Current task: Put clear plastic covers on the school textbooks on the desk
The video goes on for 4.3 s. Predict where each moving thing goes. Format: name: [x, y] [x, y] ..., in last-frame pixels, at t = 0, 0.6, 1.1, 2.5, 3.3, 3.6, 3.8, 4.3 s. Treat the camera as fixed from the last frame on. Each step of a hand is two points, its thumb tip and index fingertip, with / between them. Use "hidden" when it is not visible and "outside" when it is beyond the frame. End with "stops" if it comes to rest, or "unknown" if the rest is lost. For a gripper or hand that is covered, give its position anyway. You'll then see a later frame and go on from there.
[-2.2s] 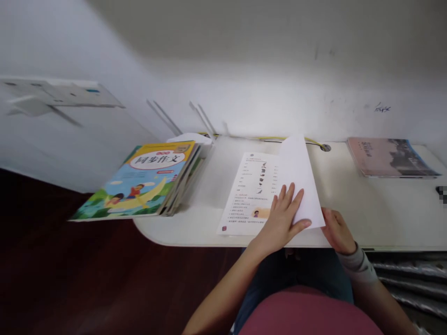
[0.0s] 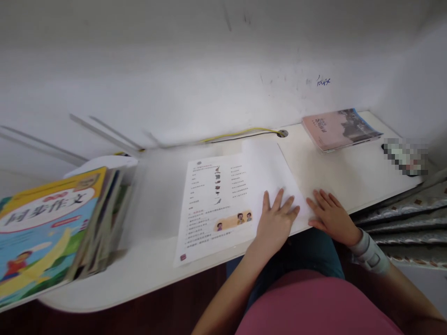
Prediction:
illustrated white textbook: [237, 195] [237, 196] [239, 196] [242, 196] [246, 196] [246, 196] [248, 194] [250, 195]
clear plastic book cover: [231, 202] [231, 202] [231, 202] [235, 202] [238, 201] stops
left hand: [293, 217]/[300, 209] [299, 215]/[306, 206] [301, 218]/[308, 207] [272, 221]/[285, 205] [283, 224]/[283, 203] [282, 225]/[284, 206] [287, 234]/[285, 204] [209, 215]/[194, 201]
right hand: [308, 224]/[306, 201] [310, 221]/[309, 195] [307, 224]/[309, 196] [310, 217]/[305, 203] [312, 214]/[314, 195] [312, 214]/[313, 195] [311, 214]/[313, 195] [279, 218]/[279, 195]

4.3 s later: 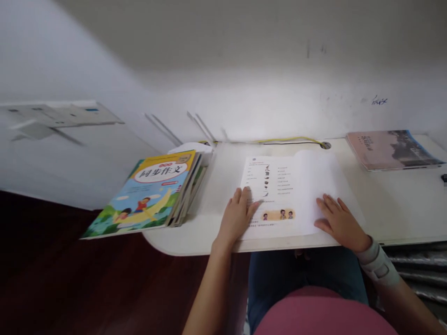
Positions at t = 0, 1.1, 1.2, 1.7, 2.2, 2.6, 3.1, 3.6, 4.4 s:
illustrated white textbook: [292, 195] [291, 196] [291, 195] [290, 196] [292, 196] [296, 195] [297, 195] [303, 193] [305, 194]
left hand: [257, 203]/[247, 188] [250, 201]/[242, 189] stops
right hand: [316, 223]/[318, 201] [317, 220]/[323, 200] [317, 220]/[323, 200] [307, 222]/[310, 197] [310, 221]/[313, 198] unknown

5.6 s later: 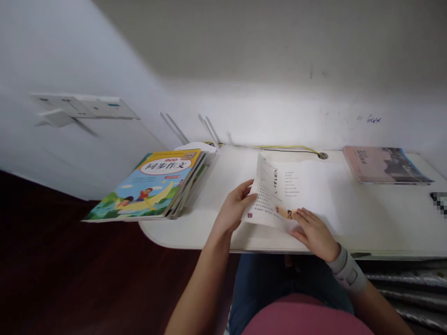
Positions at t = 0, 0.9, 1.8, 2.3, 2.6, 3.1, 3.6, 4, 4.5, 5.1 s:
illustrated white textbook: [291, 194] [332, 197] [332, 198] [332, 199] [334, 196] [338, 194] [325, 194] [318, 196] stops
clear plastic book cover: [288, 197] [288, 197] [288, 197] [288, 197] [288, 197] [288, 197] [304, 198] [302, 201] [301, 200] [298, 199]
left hand: [262, 195]/[261, 181] [312, 214]/[306, 197] [314, 227]/[304, 202] [316, 240]/[310, 204] [328, 222]/[323, 204] [334, 201]/[329, 209] [269, 205]/[266, 194] [263, 210]/[254, 196] [274, 221]/[277, 205] [276, 223]/[278, 209]
right hand: [292, 231]/[290, 215] [359, 202]/[357, 197] [365, 199]/[357, 202] [368, 198]/[357, 196] [353, 205]/[347, 186] [343, 206]/[340, 186] [295, 221]/[290, 204] [284, 222]/[283, 207] [280, 226]/[278, 209] [286, 171]/[289, 160]

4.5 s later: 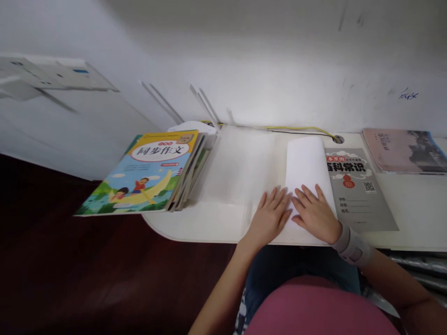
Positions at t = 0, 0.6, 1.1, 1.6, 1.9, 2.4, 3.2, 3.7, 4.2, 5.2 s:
left hand: [288, 212]/[290, 196] [290, 214]/[291, 199] [294, 219]/[291, 194] [295, 219]/[293, 198] [294, 219]/[293, 199] [294, 219]/[294, 200] [295, 220]/[294, 198] [294, 219]/[292, 203] [292, 217]/[291, 202] [289, 218]/[291, 198]
right hand: [294, 218]/[292, 200] [298, 156]/[300, 144] [295, 158]/[299, 151] [295, 160]/[300, 152] [293, 163]/[298, 155] [296, 163]/[297, 156] [293, 160]/[290, 150] [296, 149]/[296, 139] [306, 239]/[297, 225] [310, 170]/[310, 155]

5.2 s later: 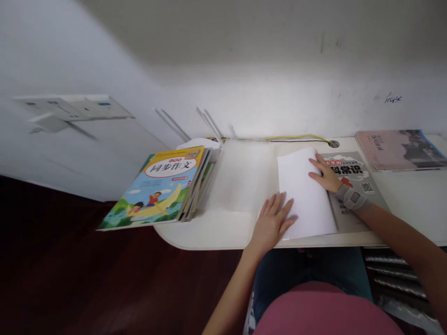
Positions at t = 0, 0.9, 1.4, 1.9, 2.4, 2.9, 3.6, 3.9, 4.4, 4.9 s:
left hand: [291, 221]/[292, 202] [317, 236]/[322, 214] [317, 238]/[323, 218] [335, 225]/[330, 203] [338, 226]/[333, 210] [341, 233]/[332, 209] [339, 237]/[336, 215] [338, 238]/[335, 216] [335, 237]/[335, 218] [330, 238]/[331, 218]
right hand: [308, 174]/[307, 160] [312, 171]/[309, 157] [307, 180]/[303, 166] [306, 180]/[303, 165] [308, 177]/[306, 164] [307, 179]/[306, 164] [307, 175]/[308, 161] [309, 175]/[309, 160] [308, 178]/[306, 164] [303, 183]/[304, 165]

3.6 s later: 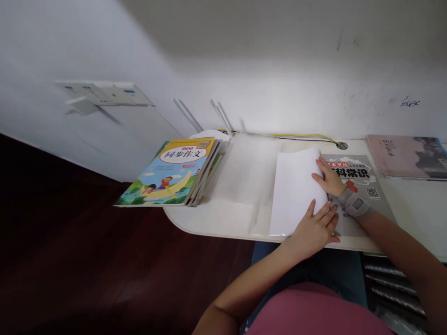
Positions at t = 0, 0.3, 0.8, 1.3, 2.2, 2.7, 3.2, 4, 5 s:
illustrated white textbook: [329, 194] [330, 193] [328, 193] [326, 193] [323, 193] [323, 194] [322, 196] [342, 190] [331, 199]
clear plastic book cover: [322, 195] [322, 195] [322, 195] [322, 195] [322, 195] [322, 195] [311, 202] [345, 190] [333, 198]
left hand: [339, 240]/[338, 217] [337, 240]/[337, 219] [335, 239]/[336, 221] [329, 239]/[333, 219] [335, 226]/[327, 205] [287, 205]/[277, 188] [247, 190]/[245, 200] [323, 176]/[314, 161] [306, 157]/[305, 156]
right hand: [312, 175]/[314, 160] [314, 175]/[315, 160] [313, 177]/[312, 164] [308, 182]/[310, 165] [309, 172]/[312, 162] [307, 203]/[311, 184] [306, 240]/[310, 214] [374, 204]/[362, 200] [370, 178]/[368, 179]

